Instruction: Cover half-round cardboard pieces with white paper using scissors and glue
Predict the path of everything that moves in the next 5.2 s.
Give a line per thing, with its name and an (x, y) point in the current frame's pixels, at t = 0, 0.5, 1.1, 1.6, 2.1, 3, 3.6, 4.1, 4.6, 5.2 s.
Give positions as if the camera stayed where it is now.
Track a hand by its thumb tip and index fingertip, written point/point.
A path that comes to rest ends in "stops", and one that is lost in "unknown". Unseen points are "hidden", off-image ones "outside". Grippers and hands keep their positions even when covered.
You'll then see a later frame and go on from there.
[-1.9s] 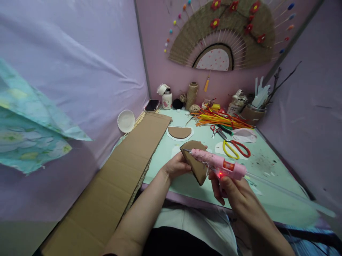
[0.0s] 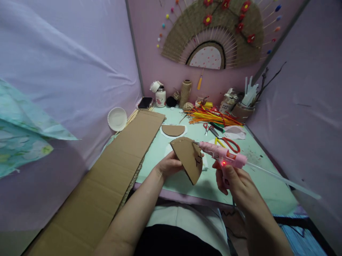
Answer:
half-round cardboard piece: (189, 158) (188, 157) (186, 154) (184, 151) (183, 149) (180, 145) (190, 156) (191, 156) (188, 151) (186, 150)
pink hot glue gun: (224, 156) (227, 158) (230, 160) (229, 162) (229, 165) (231, 174) (221, 164) (220, 164) (228, 172) (235, 178)
left hand: (184, 165)/(196, 148) (183, 162)/(195, 146) (181, 160)/(192, 143) (181, 158)/(187, 137) (182, 157)/(188, 139) (180, 152)/(184, 136) (192, 166)/(194, 142) (191, 166)/(194, 142) (188, 161)/(190, 138) (186, 158)/(188, 138)
right hand: (223, 163)/(220, 186) (225, 164)/(223, 186) (227, 168)/(226, 191) (228, 169)/(226, 191) (229, 172)/(230, 195) (227, 180)/(235, 204) (221, 173)/(218, 193) (218, 173)/(222, 197) (226, 178)/(230, 203) (232, 184)/(241, 208)

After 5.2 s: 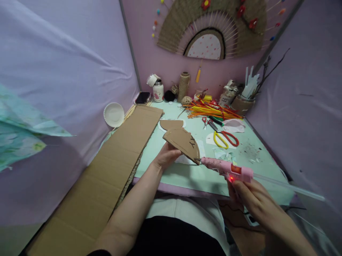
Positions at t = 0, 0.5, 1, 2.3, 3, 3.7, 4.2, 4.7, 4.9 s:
half-round cardboard piece: (183, 144) (187, 148) (187, 149) (187, 145) (184, 139) (190, 144) (189, 149) stops
pink hot glue gun: (231, 171) (225, 159) (224, 158) (234, 171) (251, 162) (263, 156) stops
left hand: (183, 152)/(185, 132) (186, 158)/(190, 135) (187, 158)/(190, 135) (187, 155)/(189, 134) (184, 146)/(186, 128) (188, 152)/(192, 136) (187, 157)/(190, 142) stops
right hand: (229, 176)/(237, 199) (223, 166)/(225, 187) (223, 165)/(224, 186) (234, 176)/(241, 201) unknown

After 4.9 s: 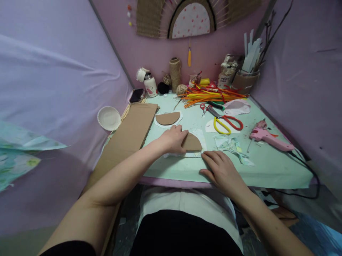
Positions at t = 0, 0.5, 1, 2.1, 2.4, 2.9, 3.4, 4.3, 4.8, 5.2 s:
half-round cardboard piece: (187, 142) (181, 135) (191, 141) (188, 144) (188, 145) (188, 144) (182, 143) (182, 144) (185, 145) (182, 139)
white patterned sheet: (187, 152) (187, 152) (187, 152) (187, 152) (187, 152) (187, 152) (187, 152) (187, 152) (176, 148) (172, 139)
left hand: (186, 152)/(187, 135) (179, 144)/(179, 129) (189, 150)/(188, 134) (186, 154)/(186, 139) (185, 155)/(186, 138) (185, 154)/(187, 134) (188, 155)/(184, 141) (195, 165)/(185, 143) (169, 135)/(169, 131) (170, 125)/(169, 126)
right hand: (201, 168)/(201, 155) (201, 168)/(201, 155) (200, 168)/(201, 155) (201, 168)/(200, 155) (201, 168)/(200, 155) (203, 168)/(201, 156) (189, 151)/(182, 144) (187, 152)/(181, 148) (190, 131)/(190, 130) (185, 127)/(188, 127)

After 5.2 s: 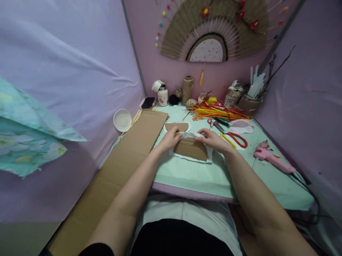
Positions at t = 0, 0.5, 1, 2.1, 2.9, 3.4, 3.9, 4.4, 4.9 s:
half-round cardboard piece: (191, 149) (191, 145) (193, 140) (194, 122) (184, 129) (183, 133) (184, 133) (180, 131) (181, 135)
white patterned sheet: (191, 145) (191, 138) (192, 134) (194, 121) (184, 129) (185, 133) (185, 134) (182, 132) (183, 138)
left hand: (181, 134)/(180, 134) (190, 139)/(186, 137) (189, 137)/(188, 132) (172, 123)/(178, 123) (175, 124)/(173, 121) (183, 130)/(183, 127) (184, 130)/(184, 126) (184, 133)/(181, 127) (182, 134)/(176, 125)
right hand: (196, 137)/(197, 138) (195, 137)/(195, 137) (198, 135)/(199, 137) (201, 129)/(201, 127) (191, 136)/(194, 134) (195, 131)/(194, 129) (196, 134)/(197, 130) (202, 129)/(202, 130) (228, 141)/(233, 142)

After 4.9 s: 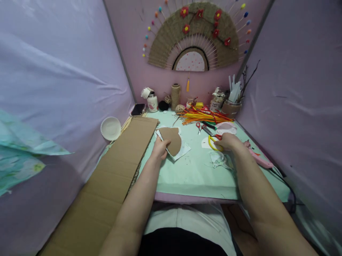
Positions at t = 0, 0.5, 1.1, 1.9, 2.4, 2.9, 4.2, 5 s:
half-round cardboard piece: (172, 140) (176, 130) (167, 134) (172, 137) (157, 130) (157, 135) (155, 136) (158, 138)
white patterned sheet: (173, 143) (176, 132) (169, 136) (173, 139) (159, 132) (159, 136) (156, 138) (160, 139)
large red and yellow scissors: (215, 140) (217, 140) (208, 159) (200, 152) (194, 173) (193, 174) (193, 177) (195, 177)
left hand: (172, 140)/(166, 130) (174, 131)/(165, 115) (159, 132)/(163, 125) (178, 142)/(180, 139) (164, 132)/(165, 126) (166, 139)/(166, 133) (163, 140)/(165, 135) (167, 143)/(168, 138)
right hand: (216, 143)/(220, 144) (214, 141)/(220, 144) (200, 160)/(197, 162) (183, 154)/(190, 154) (190, 176)/(184, 172) (189, 175)/(185, 178) (188, 177)/(190, 183) (194, 183)/(189, 182)

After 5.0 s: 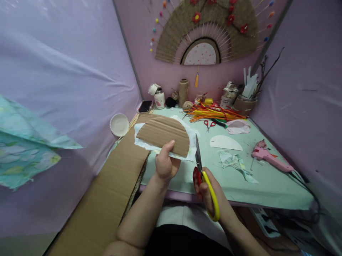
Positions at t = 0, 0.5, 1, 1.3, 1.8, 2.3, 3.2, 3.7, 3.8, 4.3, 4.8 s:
half-round cardboard piece: (165, 135) (167, 138) (166, 137) (164, 135) (168, 138) (169, 138) (171, 139) (170, 138) (170, 138) (174, 141) (174, 142)
white patterned sheet: (166, 137) (168, 139) (167, 138) (165, 137) (169, 140) (170, 141) (172, 141) (171, 141) (170, 140) (174, 143) (174, 144)
left hand: (174, 140)/(175, 135) (176, 143)/(177, 140) (175, 142)/(176, 142) (173, 142)/(174, 141) (176, 146)/(176, 145) (177, 147)/(178, 146) (177, 148)/(176, 137) (175, 147)/(174, 135) (175, 147)/(174, 136) (177, 151)/(175, 135) (176, 147)/(174, 136)
right hand: (202, 183)/(196, 181) (202, 180)/(198, 181) (197, 178)/(200, 182) (200, 181)/(200, 183) (203, 184)/(198, 183) (203, 181)/(199, 183) (204, 183)/(199, 183) (201, 180)/(200, 185) (201, 181)/(201, 185) (208, 188)/(199, 184) (203, 186)/(201, 187)

